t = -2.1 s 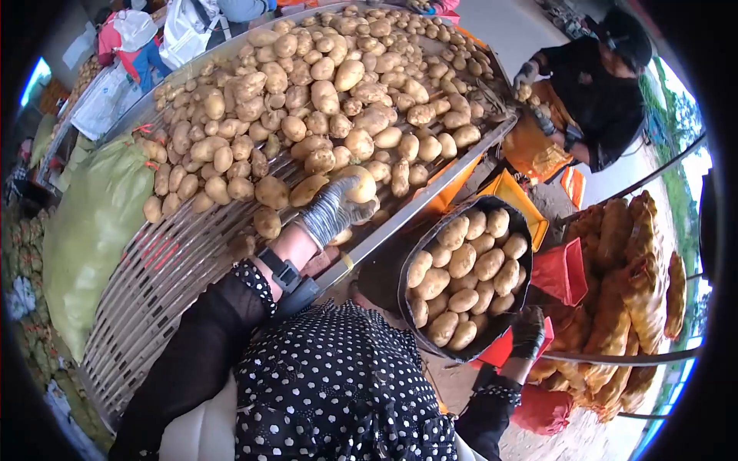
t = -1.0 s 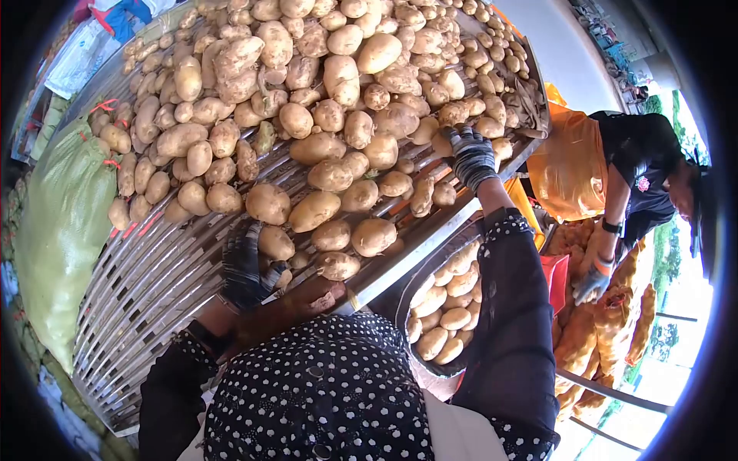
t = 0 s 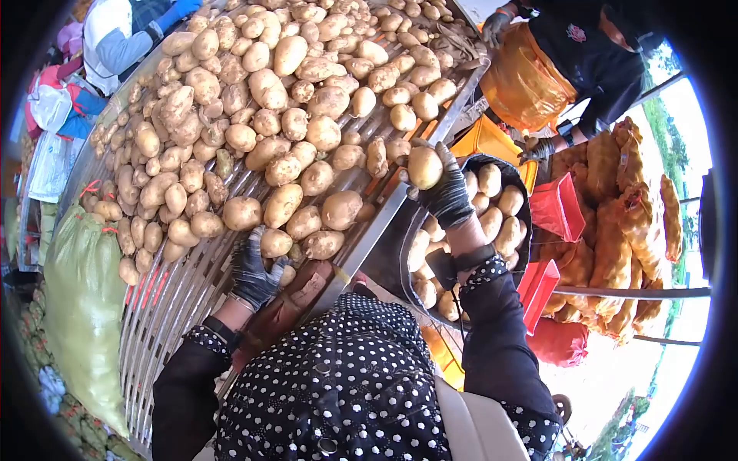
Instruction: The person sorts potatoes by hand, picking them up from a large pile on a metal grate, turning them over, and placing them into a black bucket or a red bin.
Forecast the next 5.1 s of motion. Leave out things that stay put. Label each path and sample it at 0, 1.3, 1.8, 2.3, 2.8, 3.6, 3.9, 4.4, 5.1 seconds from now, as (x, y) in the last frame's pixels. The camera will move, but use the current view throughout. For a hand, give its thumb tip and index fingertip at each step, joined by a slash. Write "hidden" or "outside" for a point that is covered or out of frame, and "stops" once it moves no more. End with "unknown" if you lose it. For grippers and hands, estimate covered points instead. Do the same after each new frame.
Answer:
round pale potato: (424, 167) (465, 189) hidden hidden hidden hidden hidden hidden hidden
long knobby potato: (377, 157) (377, 157) (384, 128) (385, 116) (295, 179) (256, 211) (256, 213) (256, 234) (474, 333)
left hand: (284, 258)/(262, 227) (282, 260)/(258, 229) (282, 259)/(256, 226) (283, 258)/(257, 226) (298, 172)/(300, 168) (264, 204)/(258, 214) (260, 200)/(255, 214) (257, 225)/(253, 237) (373, 273)/(382, 251)
right hand: (445, 143)/(413, 141) (462, 209)/(466, 195) (398, 149)/(383, 133) (397, 125)/(381, 94) (348, 133)/(338, 103) (356, 142)/(339, 126) (312, 166)/(309, 142) (334, 173)/(329, 165) (499, 339)/(480, 319)

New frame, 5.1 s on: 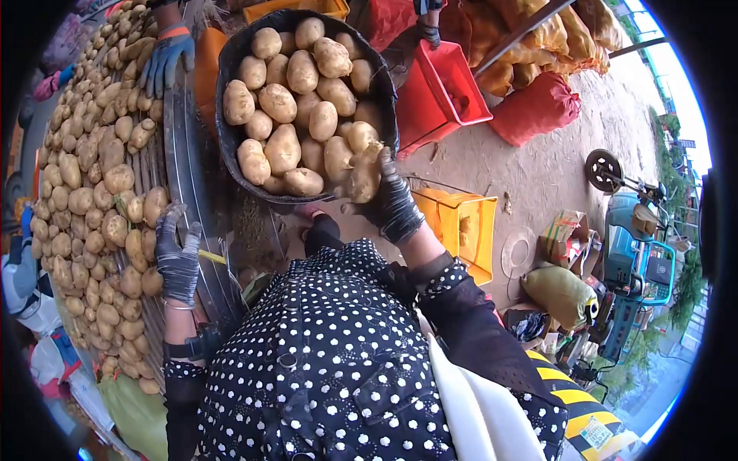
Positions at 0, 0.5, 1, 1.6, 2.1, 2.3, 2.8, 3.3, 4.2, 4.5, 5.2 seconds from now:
long knobby potato: (364, 173) (483, 217) (464, 146) hidden hidden hidden hidden hidden hidden hidden hidden
red bin: (444, 95) (444, 95) (444, 95) (431, 75) (413, 81) (423, 80) (423, 79) hidden hidden hidden hidden
left hand: (196, 229)/(185, 207) (214, 244)/(200, 214) (208, 245)/(199, 218) (209, 239)/(196, 210) (207, 231)/(196, 210) (208, 230)/(194, 211) (211, 233)/(186, 209) (200, 263)/(171, 240) (163, 293)/(145, 282) (154, 263)/(136, 258) (164, 282)/(139, 274)
right hand: (382, 154)/(348, 155) (502, 203)/(482, 199) (478, 129)/(462, 131) (454, 110)/(460, 110) (446, 122)/(446, 121) (455, 121)/(453, 118) (423, 111)/(431, 104) (156, 22)/(158, 11) (151, 209)/(133, 188) (145, 202)/(125, 184) (141, 199)/(122, 184)

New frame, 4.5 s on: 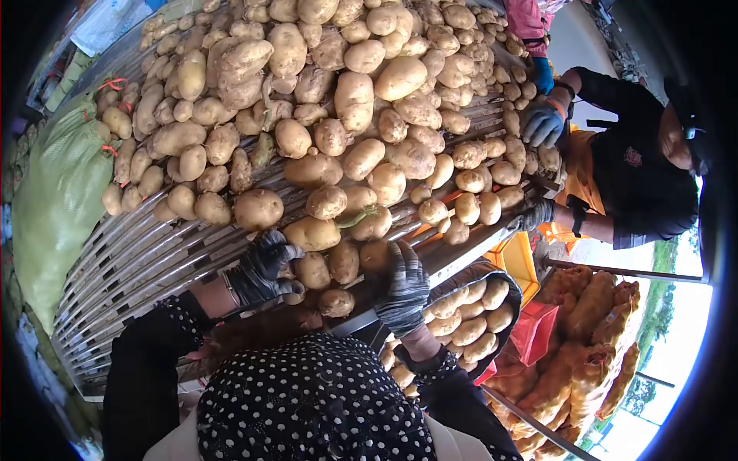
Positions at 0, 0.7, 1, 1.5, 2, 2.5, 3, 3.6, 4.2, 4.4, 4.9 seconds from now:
small brown potato: hidden (276, 271) (275, 272) (264, 256) (289, 242) (291, 240) (291, 237) (290, 233) (291, 232) (282, 227) hidden
round scuffed potato: (326, 202) (326, 202) (326, 202) (326, 202) (326, 202) (326, 202) (326, 202) (326, 202) (326, 202) (326, 202) (279, 272)
left hand: (302, 290)/(300, 256) (279, 294)/(278, 254) (273, 283)/(277, 254) (283, 268)/(274, 242) (300, 259)/(296, 227) (306, 260)/(302, 228) (305, 253)/(301, 231) (305, 248)/(300, 229) (306, 247)/(299, 230) (295, 235)/(290, 227) (227, 238)/(291, 237)
right hand: (372, 273)/(394, 244) (376, 269)/(397, 247) (377, 271)/(399, 248) (387, 280)/(405, 248) (406, 256)/(416, 233) (388, 187)/(399, 167) (394, 246)/(395, 232) (558, 218)/(565, 217) (390, 247)/(391, 226) (392, 257)/(392, 237) (370, 260)/(376, 243)

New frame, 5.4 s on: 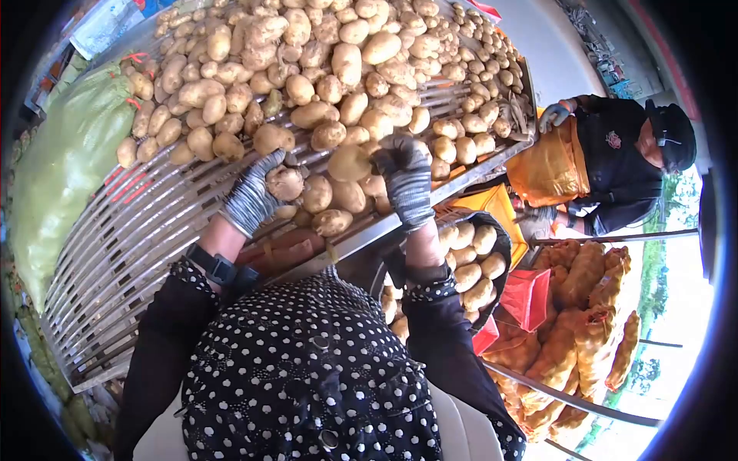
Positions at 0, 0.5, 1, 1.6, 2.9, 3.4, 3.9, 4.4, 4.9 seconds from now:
smooth yellow oval potato: (349, 163) (356, 168) (338, 180) (321, 155) hidden (352, 162) stops
green stem: hidden (383, 145) (365, 148) (392, 110) hidden hidden hidden hidden hidden
round scuffed potato: (285, 183) hidden hidden (310, 186) (326, 189) (437, 246) (464, 307) hidden hidden
left hand: (279, 148)/(295, 154) (351, 189)/(357, 152) (335, 176)/(339, 172) (311, 147)/(321, 169) (306, 158)/(343, 163) (286, 210)/(282, 178) (317, 227)/(332, 183) (325, 217)/(327, 179) (231, 211)/(227, 195)
right hand: (376, 153)/(380, 146) (407, 132)/(397, 117) (346, 153)/(342, 144) (360, 120)/(377, 114) (342, 203)/(365, 171) (467, 243)/(445, 218) (487, 304)/(474, 293) (501, 321)/(509, 321) (334, 172)/(335, 141)

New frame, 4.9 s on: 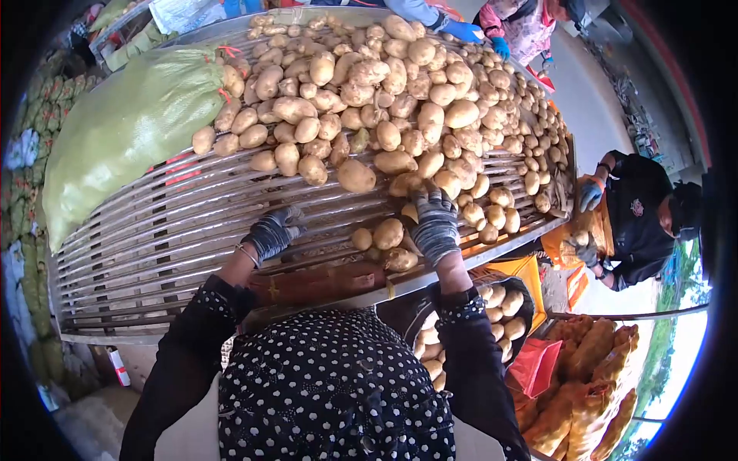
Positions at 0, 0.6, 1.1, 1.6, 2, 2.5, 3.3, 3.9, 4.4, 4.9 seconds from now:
greenish rough potato: (359, 141) (360, 152) (362, 161) (317, 160) (281, 191) (358, 207) (408, 210) (422, 225) (489, 325) (484, 423)
long rough brown potato: (339, 150) hidden hidden (323, 211) (320, 220) (369, 232) (408, 234) (423, 253) (475, 347) (476, 425)
round blemished potato: hidden hidden hidden (312, 145) (312, 145) (312, 145) (360, 180) (405, 214) (487, 310) (490, 412)
left hand: (304, 229)/(301, 214) (362, 148)/(356, 139) (352, 167)/(351, 159) (319, 177)/(319, 165) (276, 205)/(278, 192) (356, 218)/(351, 205) (323, 165)/(327, 153) (403, 210)/(409, 191) (455, 262)/(463, 252) (403, 227)/(405, 226)
right hand: (409, 219)/(417, 192) (413, 228)/(417, 202) (413, 227)/(418, 202) (406, 211)/(410, 193) (323, 219)/(316, 207) (381, 210)/(371, 198) (436, 210)/(406, 202) (452, 232)/(429, 212) (506, 342)/(496, 313) (492, 427)/(492, 420)

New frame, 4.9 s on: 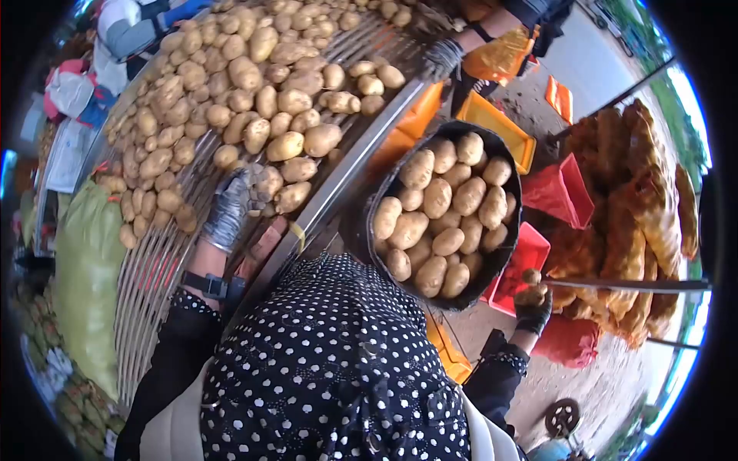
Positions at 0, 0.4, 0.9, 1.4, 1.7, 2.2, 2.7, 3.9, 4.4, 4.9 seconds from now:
tiny round potato: hidden (268, 210) (243, 212) (217, 215) (202, 217) (213, 220) hidden hidden hidden hidden
medium oval potato: hidden (265, 182) (265, 182) (265, 182) (268, 184) (265, 166) (275, 184) stops
lumpy tan potato: hidden hidden hidden hidden hidden hidden hidden (355, 83) (349, 61) (313, 99)
left hand: (245, 174)/(258, 170) (201, 229)/(205, 226) (243, 223)/(251, 211) (259, 211)/(266, 201) (187, 217)/(203, 210) (204, 196)/(211, 199) (244, 193)/(242, 182) (219, 192)/(222, 192) stops
right hand: (547, 290)/(541, 282) (456, 143)/(456, 133) (267, 176)/(254, 169) (279, 162)/(268, 152) (266, 186)/(259, 168) (247, 186)/(245, 147) (267, 116)/(271, 103) (344, 110)/(343, 90) (350, 55)/(346, 61) (331, 102)/(329, 94)

